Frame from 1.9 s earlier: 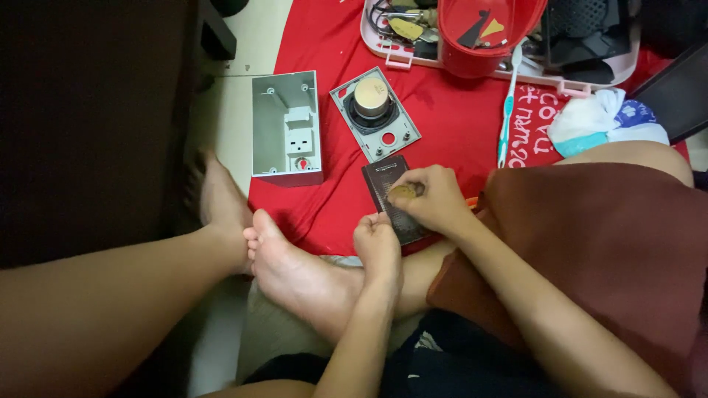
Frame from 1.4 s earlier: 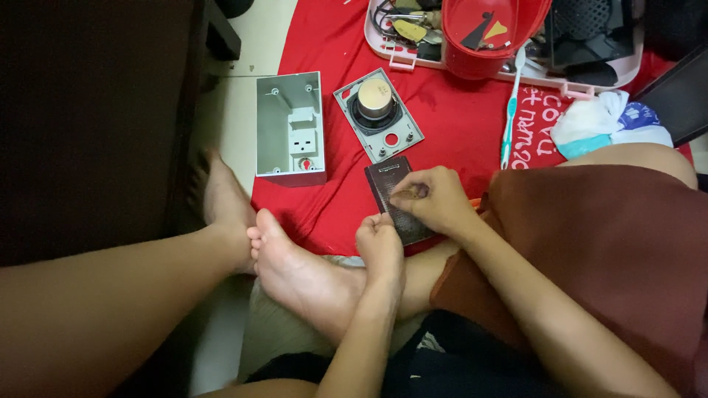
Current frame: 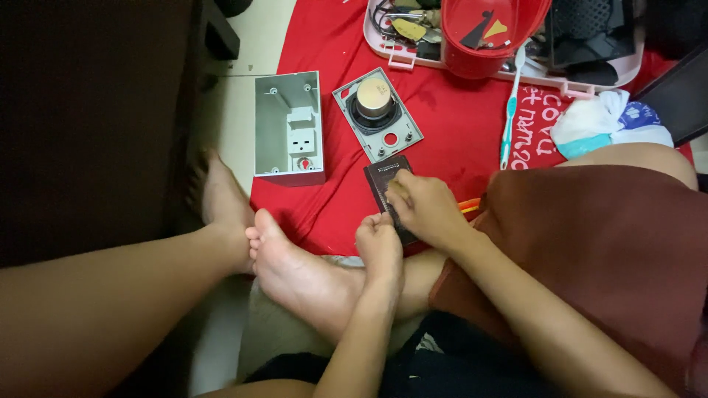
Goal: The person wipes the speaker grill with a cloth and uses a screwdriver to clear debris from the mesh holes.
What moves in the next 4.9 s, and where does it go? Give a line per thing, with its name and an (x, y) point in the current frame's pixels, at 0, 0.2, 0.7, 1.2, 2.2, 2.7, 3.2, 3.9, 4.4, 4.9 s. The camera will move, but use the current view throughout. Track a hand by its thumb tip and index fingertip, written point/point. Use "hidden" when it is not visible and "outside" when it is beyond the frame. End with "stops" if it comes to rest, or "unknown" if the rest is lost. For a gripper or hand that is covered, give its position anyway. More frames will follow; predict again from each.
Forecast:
small yellow cloth: (397, 190) (404, 179) (408, 178) (401, 190) (410, 180) (398, 194) (403, 168) (403, 189) (406, 169) (413, 170)
right hand: (393, 199)/(397, 191) (399, 189)/(407, 181) (409, 180)/(415, 173) (402, 199)/(407, 190) (412, 188)/(418, 183) (397, 201)/(404, 198) (397, 181)/(405, 174) (401, 194)/(406, 192) (403, 185)/(410, 167) (409, 178)/(411, 165)

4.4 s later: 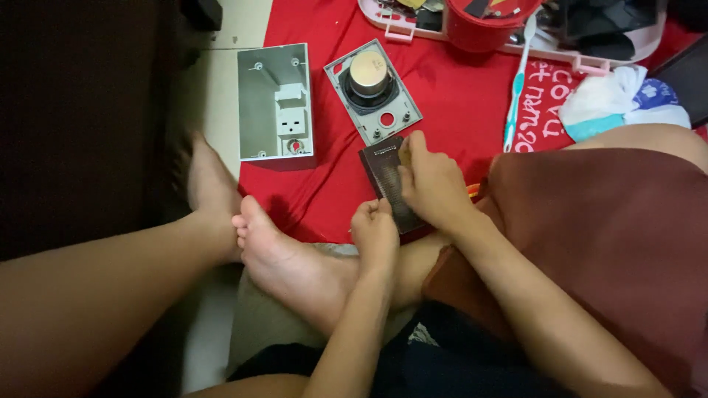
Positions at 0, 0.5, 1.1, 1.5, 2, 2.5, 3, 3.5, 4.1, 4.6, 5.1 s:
small yellow cloth: (405, 154) (412, 155) (406, 161) (402, 172) (402, 177) (409, 162) (412, 168) (413, 165) (422, 161) (409, 169) (405, 173)
right hand: (402, 170)/(410, 151) (408, 164)/(411, 149) (404, 168)/(402, 157) (399, 181)/(396, 166) (397, 189)/(394, 174) (404, 171)/(404, 156) (399, 173)/(404, 163) (400, 163)/(410, 164) (405, 165)/(414, 154) (399, 180)/(399, 161) (394, 174)/(399, 168)

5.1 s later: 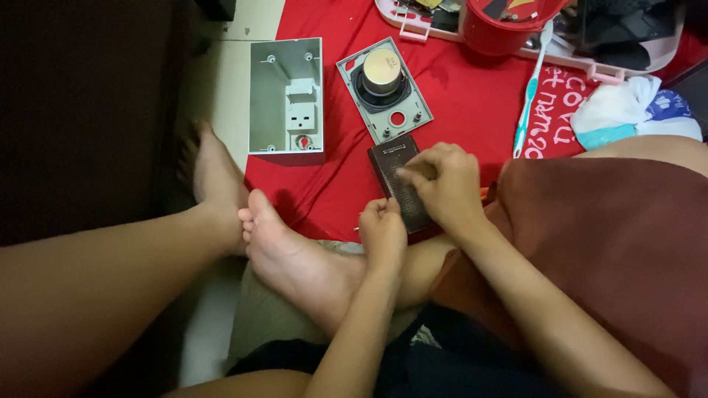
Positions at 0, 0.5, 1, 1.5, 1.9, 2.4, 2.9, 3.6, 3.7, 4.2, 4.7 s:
dark mesh speaker grill: (403, 185) (404, 186) (408, 185) (405, 187) (405, 186) (406, 185) (408, 178) (394, 166) (390, 167) (374, 166) (379, 166)
small yellow cloth: (414, 175) (404, 184) (420, 163) (412, 172) (404, 182) (408, 182) (418, 177) (430, 196) (432, 193) (416, 210) (425, 188)
left hand: (392, 202)/(397, 205) (392, 201)/(395, 203) (394, 201)/(397, 204) (395, 202)/(397, 205) (393, 201)/(395, 203) (391, 201)/(396, 202) (402, 194)/(401, 195) (392, 187)/(393, 187) (387, 188)/(387, 188) stops
right hand: (402, 175)/(407, 169) (405, 176)/(408, 173) (424, 160)/(431, 154) (417, 169)/(422, 165) (408, 178)/(415, 173) (412, 182)/(415, 174) (415, 172)/(421, 168) (425, 203)/(432, 192) (426, 202)/(434, 189) (415, 222)/(415, 207) (421, 197)/(431, 183)

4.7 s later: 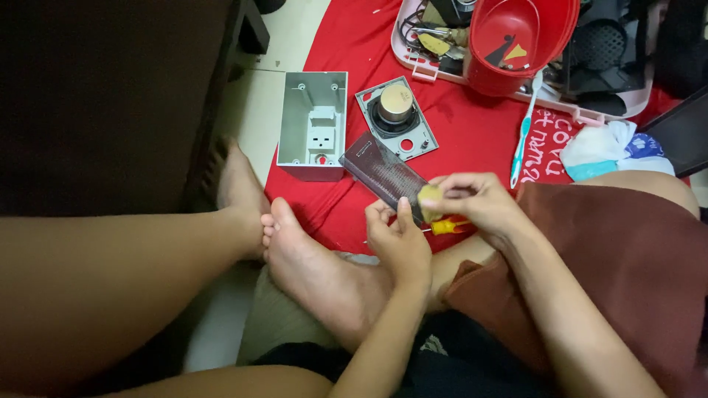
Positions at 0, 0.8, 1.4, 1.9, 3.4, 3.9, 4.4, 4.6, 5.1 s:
dark mesh speaker grill: (388, 179) (393, 176) (390, 181) (436, 211) (420, 214) (430, 209) (432, 195) (428, 195) (424, 193)
small yellow cloth: (429, 200) (428, 197) (421, 215) (431, 183) (420, 195) (435, 167) (465, 151) (457, 158) (435, 171)
left hand: (399, 198)/(392, 200) (402, 202)/(396, 201) (361, 199)/(375, 197) (406, 195)/(408, 212) (375, 198)/(388, 217) (393, 196)/(400, 209) (417, 181)/(414, 189) (414, 180)/(410, 192) (409, 180)/(407, 190)
right hand: (426, 208)/(435, 196) (422, 203)/(431, 191) (416, 224)/(422, 212) (426, 184)/(438, 167) (411, 197)/(421, 190) (432, 162)/(441, 163) (457, 145)/(468, 146) (444, 160)/(457, 152) (432, 175)/(446, 164)

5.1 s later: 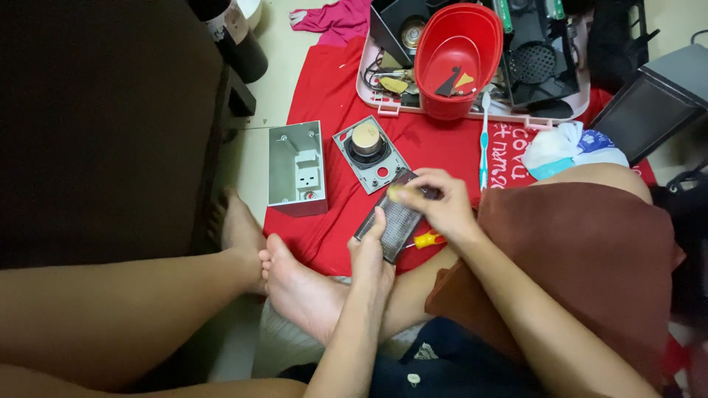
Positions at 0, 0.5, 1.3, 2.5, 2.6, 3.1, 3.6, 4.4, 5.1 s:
small yellow cloth: (398, 193) (385, 208) (377, 221) (371, 227) (392, 192) (374, 233) (404, 184) (400, 175) (414, 166)
left hand: (377, 205)/(379, 215) (372, 206)/(376, 215) (342, 206)/(370, 218) (343, 201)/(369, 213) stops
right hand: (395, 198)/(406, 186) (387, 214)/(394, 200) (375, 224)/(385, 213) (372, 229)/(381, 219) (397, 198)/(404, 188) (374, 234)/(380, 229) (411, 179)/(414, 180) (405, 174)/(408, 179) (407, 175)/(414, 180)

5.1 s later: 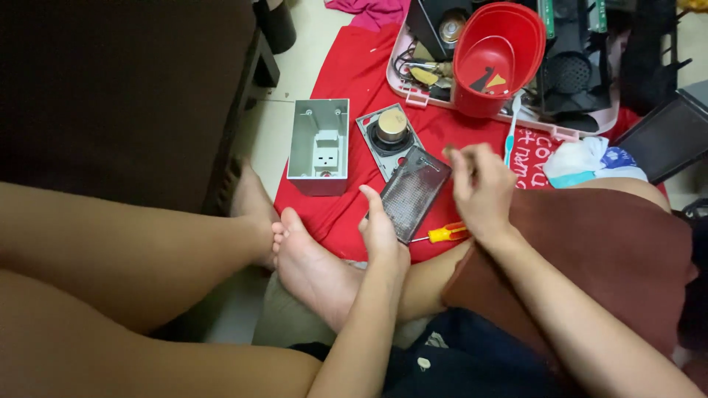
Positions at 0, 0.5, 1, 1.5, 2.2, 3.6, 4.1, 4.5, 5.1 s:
dark mesh speaker grill: (412, 195) (405, 193) (410, 192) (411, 193) (411, 193) (463, 186) (436, 173) (426, 193) (415, 194)
small yellow cloth: (449, 153) (417, 169) (402, 207) (441, 152) (448, 162) (520, 128) (429, 181) (429, 176) (409, 196)
left hand: (367, 179)/(387, 201) (366, 166)/(379, 197) (368, 171)/(379, 201) (372, 170)/(389, 197) (373, 171)/(389, 198) (429, 182)/(413, 204) (414, 154)/(437, 159) (430, 193)/(422, 181) (426, 212)/(416, 197)
right hand: (441, 161)/(447, 167) (422, 166)/(432, 173) (396, 201)/(412, 212) (443, 152)/(455, 165) (451, 162)/(459, 178) (526, 124)/(526, 127) (432, 176)/(442, 182) (427, 174)/(441, 171) (407, 198)/(414, 194)

